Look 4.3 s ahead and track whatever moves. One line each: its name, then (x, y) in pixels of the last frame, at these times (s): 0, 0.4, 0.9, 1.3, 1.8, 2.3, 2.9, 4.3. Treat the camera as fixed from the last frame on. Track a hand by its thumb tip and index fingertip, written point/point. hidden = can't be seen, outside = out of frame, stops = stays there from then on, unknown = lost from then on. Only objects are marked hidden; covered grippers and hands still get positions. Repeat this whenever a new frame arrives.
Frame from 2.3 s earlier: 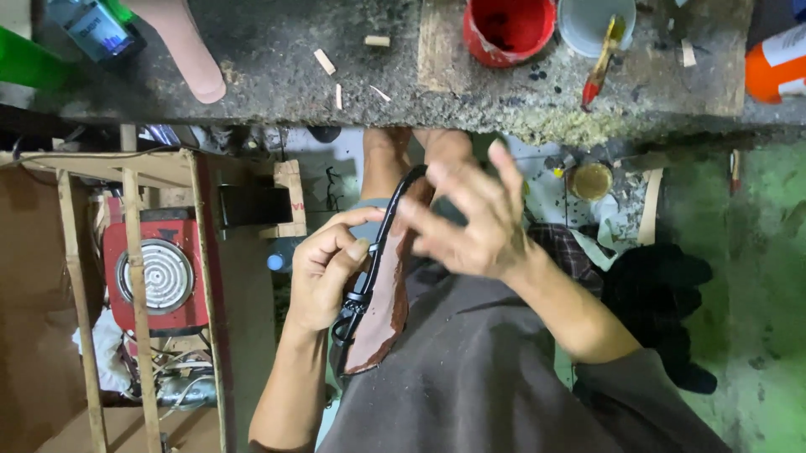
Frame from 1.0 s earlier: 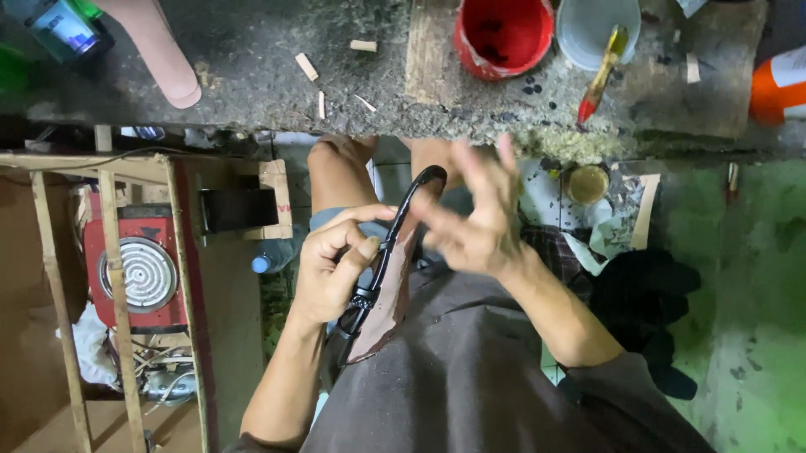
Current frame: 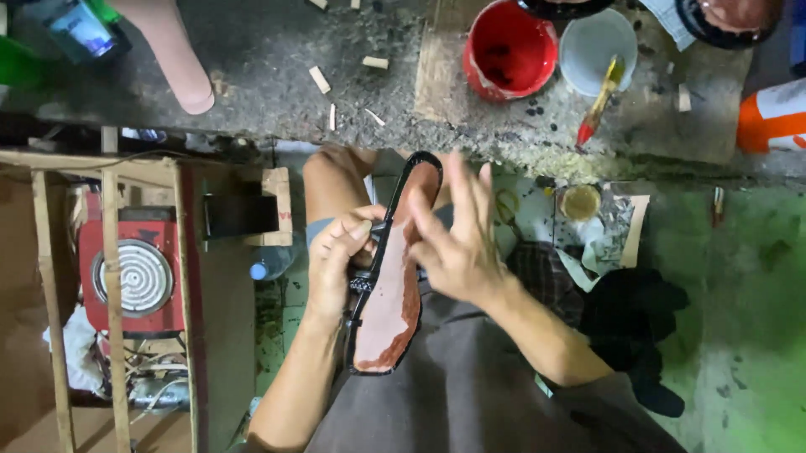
black strappy sandal with brown sole: (393, 264) (399, 270) (403, 273) (401, 270) (383, 265) (393, 242) (368, 227) (400, 233)
left hand: (361, 228)/(368, 247) (370, 233)/(376, 250) (381, 243)/(386, 260) (373, 237)/(379, 257) (370, 207)/(374, 227) (342, 261)/(357, 263) (320, 233)/(327, 245) (368, 263)/(364, 261)
right hand: (413, 256)/(402, 202) (430, 267)/(405, 224) (424, 291)/(404, 251) (420, 307)/(400, 271) (446, 204)/(435, 186) (475, 209)/(468, 213) (513, 52)/(527, 23) (428, 244)/(414, 206)

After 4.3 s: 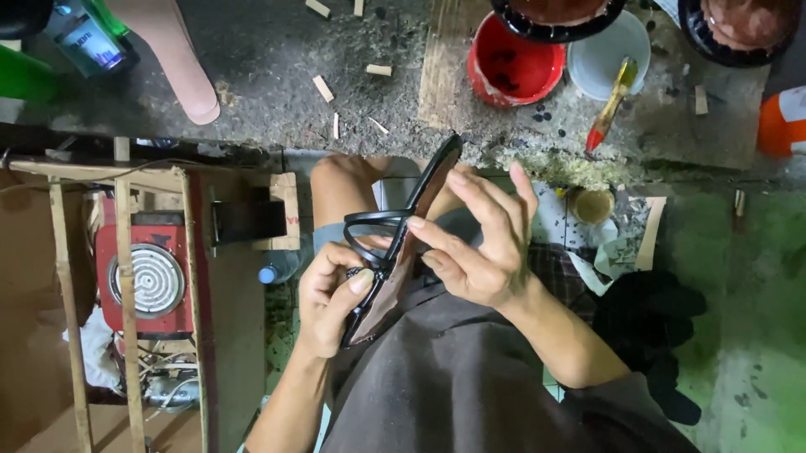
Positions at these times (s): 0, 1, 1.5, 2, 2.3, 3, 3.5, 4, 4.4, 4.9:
black strappy sandal with brown sole: (399, 247) (399, 241) (394, 226) (396, 236) (396, 224) (375, 226) (366, 225) (397, 225) stops
left hand: (366, 278)/(363, 275) (372, 283)/(364, 278) (373, 272)/(363, 269) (368, 273)/(362, 269) (379, 268)/(370, 267) (356, 254)/(349, 251) (318, 239)/(324, 249) (348, 245)/(354, 245) stops
right hand: (426, 259)/(412, 220) (412, 291)/(396, 260) (430, 280)/(397, 257) (408, 285)/(383, 250) (433, 298)/(437, 285) (461, 169)/(489, 121) (540, 61)/(513, 65) (413, 300)/(385, 247) (399, 287)/(382, 241) (402, 288)/(384, 251)

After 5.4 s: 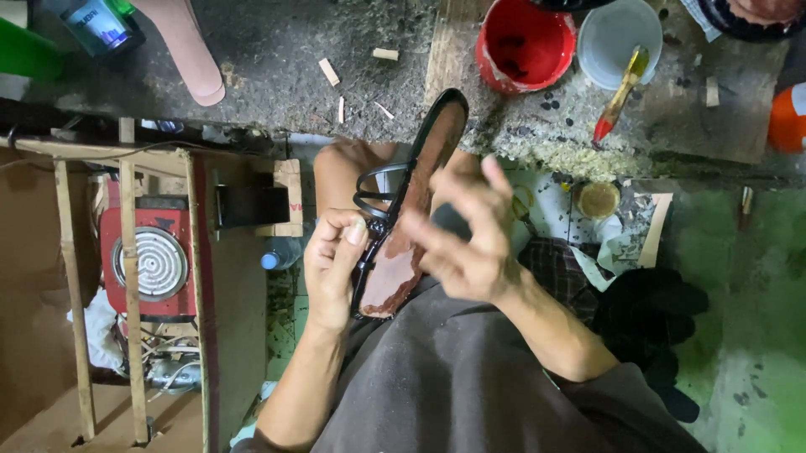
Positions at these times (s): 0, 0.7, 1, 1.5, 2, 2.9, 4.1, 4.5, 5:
black strappy sandal with brown sole: (405, 209) (403, 209) (416, 208) (405, 210) (404, 213) (375, 184) (411, 218) stops
left hand: (350, 227)/(358, 219) (361, 229)/(366, 222) (389, 239)/(389, 236) (349, 226)/(359, 222) (350, 229)/(356, 222) (343, 196)/(337, 171) (377, 253)/(378, 269) (385, 247)/(387, 266) (384, 244)/(389, 264)
right hand: (416, 273)/(395, 227) (412, 299)/(386, 258) (405, 213)/(461, 118) (416, 255)/(411, 220) (406, 279)/(380, 235) (576, 42)/(538, 60) (438, 305)/(401, 273) (433, 298)/(411, 252) (426, 303)/(407, 264)

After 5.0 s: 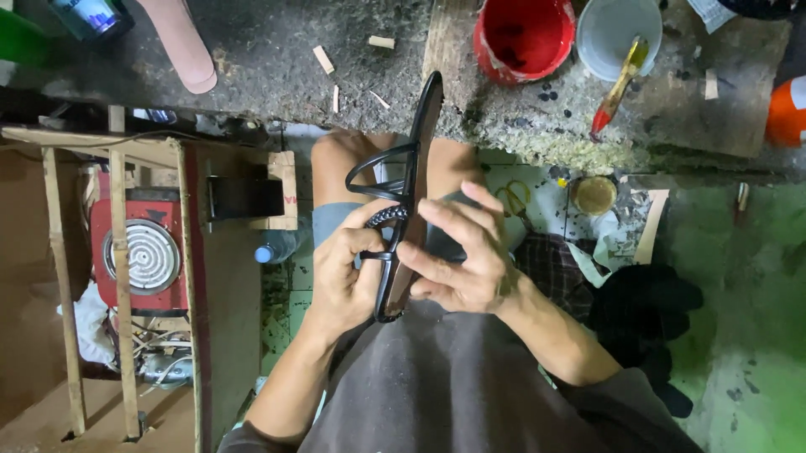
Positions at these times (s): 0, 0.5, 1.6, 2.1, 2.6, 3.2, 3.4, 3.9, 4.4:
black strappy sandal with brown sole: (404, 204) (403, 201) (392, 201) (401, 210) (396, 211) (398, 216) (398, 213) (399, 218) (401, 226)
left hand: (375, 233)/(379, 254) (377, 229)/(379, 245) (358, 220)/(354, 214) (367, 231)/(372, 232) (364, 230)/(370, 224) (365, 232)/(374, 229) (364, 228)/(375, 225) (366, 232)/(382, 229) (368, 234)/(382, 227)
right hand: (418, 293)/(398, 253) (445, 272)/(405, 253) (417, 279)/(382, 239) (416, 278)/(390, 235) (422, 308)/(385, 271) (420, 252)/(399, 221) (418, 302)/(386, 265) (437, 273)/(403, 250) (437, 262)/(404, 235)

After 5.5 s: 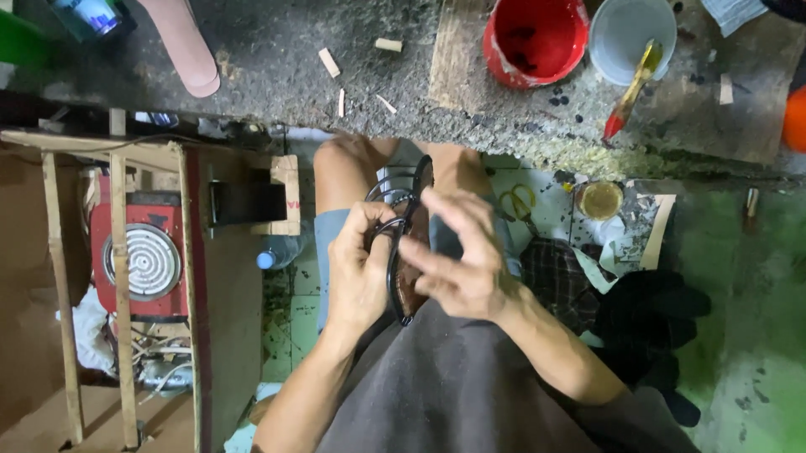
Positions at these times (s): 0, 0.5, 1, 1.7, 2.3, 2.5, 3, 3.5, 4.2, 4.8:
black strappy sandal with brown sole: (409, 239) (399, 230) (370, 229) (405, 256) (412, 301) (415, 295) (429, 287) (442, 254) (459, 264) (458, 270)
left hand: (381, 231)/(394, 223) (382, 232)/(373, 206) (339, 217)/(342, 194) (382, 219)/(400, 194) (400, 250)/(429, 232) (401, 253)/(431, 238) (423, 246)/(452, 233) (450, 228)/(458, 214) (462, 219)/(455, 201) (458, 206)/(453, 195)
right hand: (422, 292)/(399, 253) (496, 134)/(483, 108) (563, 61)/(530, 75) (426, 323)/(391, 278) (423, 333)/(401, 283) (425, 337)/(403, 285) (444, 331)/(419, 267) (450, 307)/(416, 258) (473, 264)/(433, 218) (449, 266)/(411, 227)

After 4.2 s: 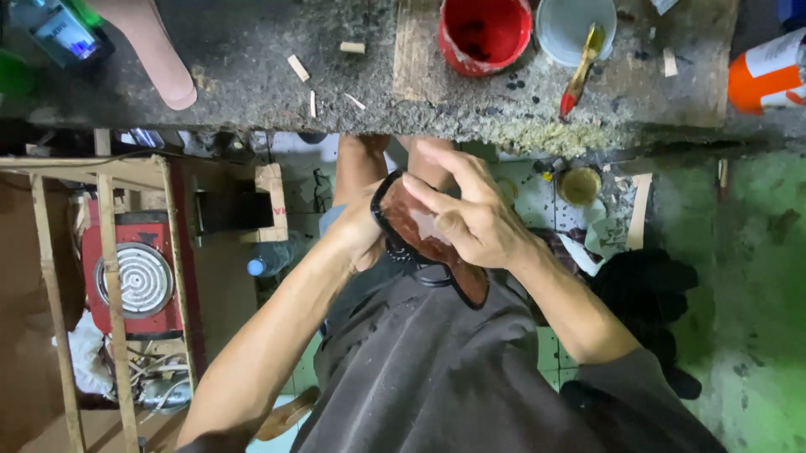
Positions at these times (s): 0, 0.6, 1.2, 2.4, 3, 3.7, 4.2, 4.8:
black strappy sandal with brown sole: (431, 239) (432, 247) (430, 250) (424, 249) (421, 253) (380, 190) (382, 186) (386, 222)
left hand: (429, 196)/(421, 181) (425, 186)/(421, 177) (415, 182)/(413, 178) (405, 184)/(411, 185) (389, 184)/(398, 186) (367, 206)/(364, 191) (371, 220)/(360, 199) (362, 207)/(368, 208)
right hand: (437, 230)/(397, 193) (414, 233)/(377, 203) (406, 232)/(368, 203) (409, 217)/(370, 202) (407, 260)/(367, 246) (387, 262)/(403, 210) (363, 291)/(380, 243) (392, 214)/(383, 177)

